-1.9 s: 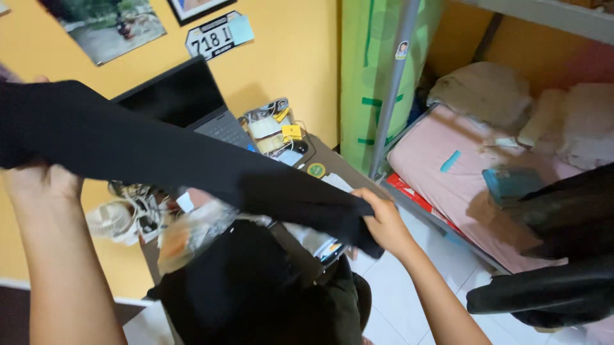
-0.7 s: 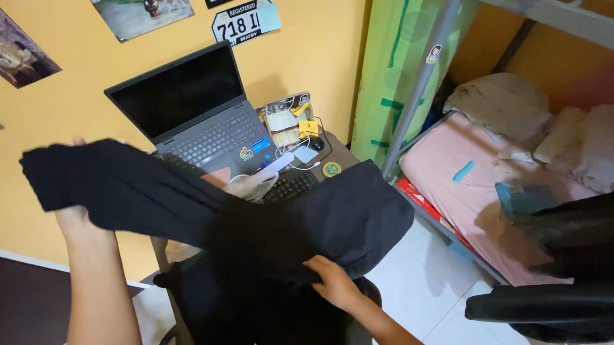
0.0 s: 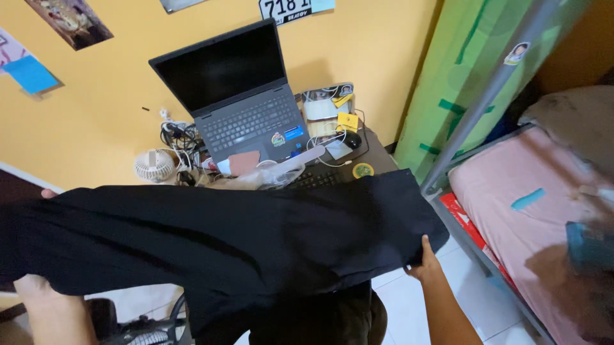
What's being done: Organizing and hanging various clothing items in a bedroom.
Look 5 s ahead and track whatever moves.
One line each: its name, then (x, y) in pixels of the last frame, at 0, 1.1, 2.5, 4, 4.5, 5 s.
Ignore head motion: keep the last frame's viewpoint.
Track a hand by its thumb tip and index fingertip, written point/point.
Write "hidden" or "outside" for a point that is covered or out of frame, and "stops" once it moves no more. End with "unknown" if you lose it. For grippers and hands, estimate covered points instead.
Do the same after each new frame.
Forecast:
black pants: (225, 240) (195, 281) (303, 237) (227, 259) (235, 257) (266, 241)
left hand: (11, 226)/(32, 212) (37, 284)/(51, 279) (295, 196)/(287, 192) (228, 266)/(215, 243) (222, 261)/(211, 241) (395, 341)/(403, 326)
right hand: (427, 233)/(415, 245) (281, 317)/(286, 302) (316, 271)/(319, 253) (245, 271)/(241, 240) (260, 282)/(250, 261) outside

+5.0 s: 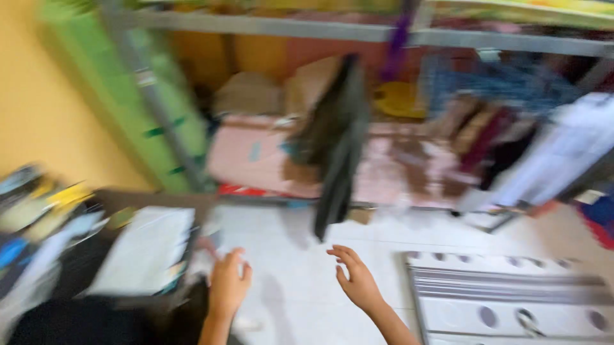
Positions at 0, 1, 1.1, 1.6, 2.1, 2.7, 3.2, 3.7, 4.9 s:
left hand: (247, 265)/(242, 252) (585, 217)/(586, 220) (607, 210)/(607, 212) outside outside outside outside outside outside
right hand: (338, 269)/(329, 253) outside outside outside outside outside/(611, 75) (592, 56)/(584, 59) (576, 60)/(572, 58) (580, 74)/(578, 71)

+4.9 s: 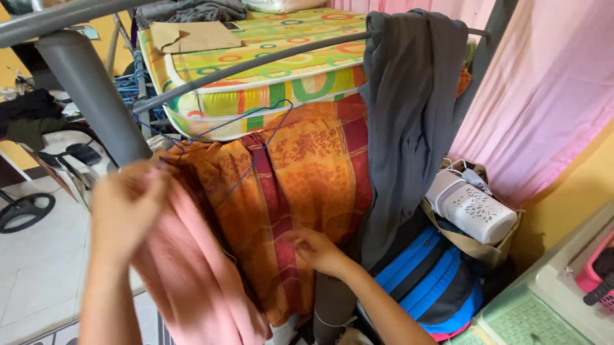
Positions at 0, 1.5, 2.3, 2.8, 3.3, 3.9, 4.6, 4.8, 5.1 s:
pink towel: (197, 273) outside outside outside outside outside outside outside outside
left hand: (160, 177)/(163, 171) outside outside outside outside outside outside outside unknown
right hand: (300, 250)/(288, 237) outside/(218, 333) outside/(139, 342) outside outside (102, 268)/(111, 269) (132, 260)/(135, 255) (102, 278)/(98, 272) (146, 267)/(143, 265)

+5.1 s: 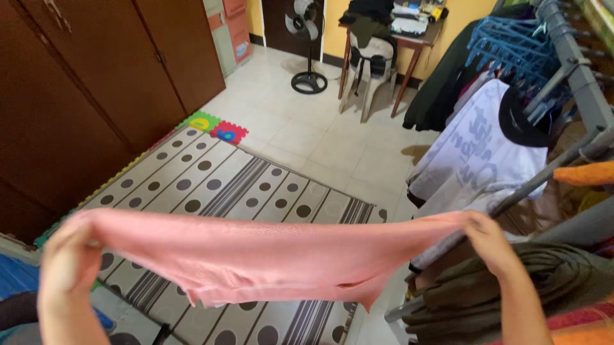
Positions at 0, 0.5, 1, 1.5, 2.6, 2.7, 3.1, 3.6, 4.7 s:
pink towel: (278, 257) (288, 247) (328, 235) (354, 252) (299, 270) (302, 264) (330, 277) (347, 247) (491, 98)
left hand: (87, 223)/(93, 213) (146, 169)/(146, 164) (311, 211)/(321, 173) (279, 200)/(286, 189) (257, 241)/(259, 240) (249, 230)/(252, 228) (272, 237)/(267, 219) (292, 210)/(301, 198) (441, 59)/(446, 46)
right hand: (464, 223)/(457, 217) (434, 175)/(441, 157) (346, 200)/(355, 171) (430, 210)/(444, 190) (356, 262)/(353, 252) (368, 246)/(362, 239) (386, 260)/(388, 241) (413, 261)/(419, 245) (542, 125)/(536, 108)

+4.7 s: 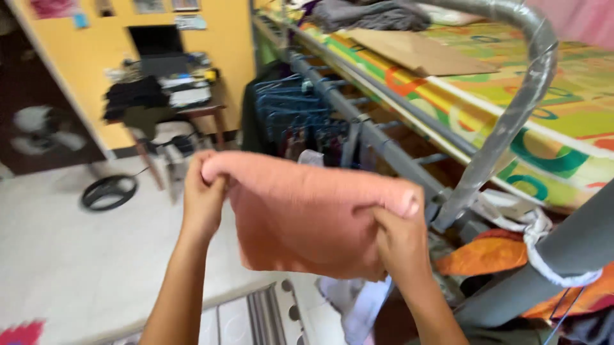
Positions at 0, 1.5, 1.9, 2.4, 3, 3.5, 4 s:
pink towel: (312, 216) (502, 219) hidden hidden hidden hidden hidden
dark gray sweatpants: outside outside outside outside outside outside (613, 162)
left hand: (225, 174)/(220, 156) outside outside outside outside outside outside
right hand: (381, 225)/(363, 210) outside outside outside outside outside outside

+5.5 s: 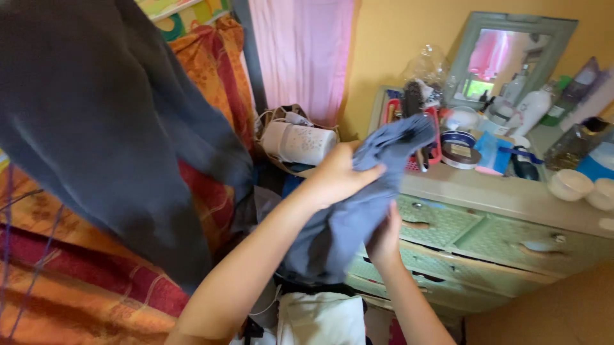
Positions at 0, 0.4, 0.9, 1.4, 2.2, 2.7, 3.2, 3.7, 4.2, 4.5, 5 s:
blue-gray pants: (350, 206) (539, 208) outside (443, 160) (259, 187) (243, 163) (284, 174) (195, 210) stops
dark gray sweatpants: (106, 125) (106, 125) (106, 125) (106, 125) (106, 125) (106, 125) (106, 125) (106, 125) (121, 121) (105, 136) (210, 243)
left hand: (382, 171)/(380, 155) outside outside (411, 28)/(432, 20) (132, 128)/(145, 128) (185, 162)/(187, 160) (306, 193)/(287, 179) (247, 186)/(248, 180) (49, 122)/(30, 121) (54, 166)/(30, 150) (132, 204)/(143, 195)
right hand: (385, 208)/(374, 192) (423, 275)/(406, 255) (512, 344)/(486, 322) (444, 299)/(429, 291) (415, 232)/(392, 221) (311, 182)/(309, 158) (283, 247)/(284, 232) (304, 233)/(302, 232) (131, 98)/(160, 60) (133, 147)/(137, 136) (230, 263)/(227, 253)

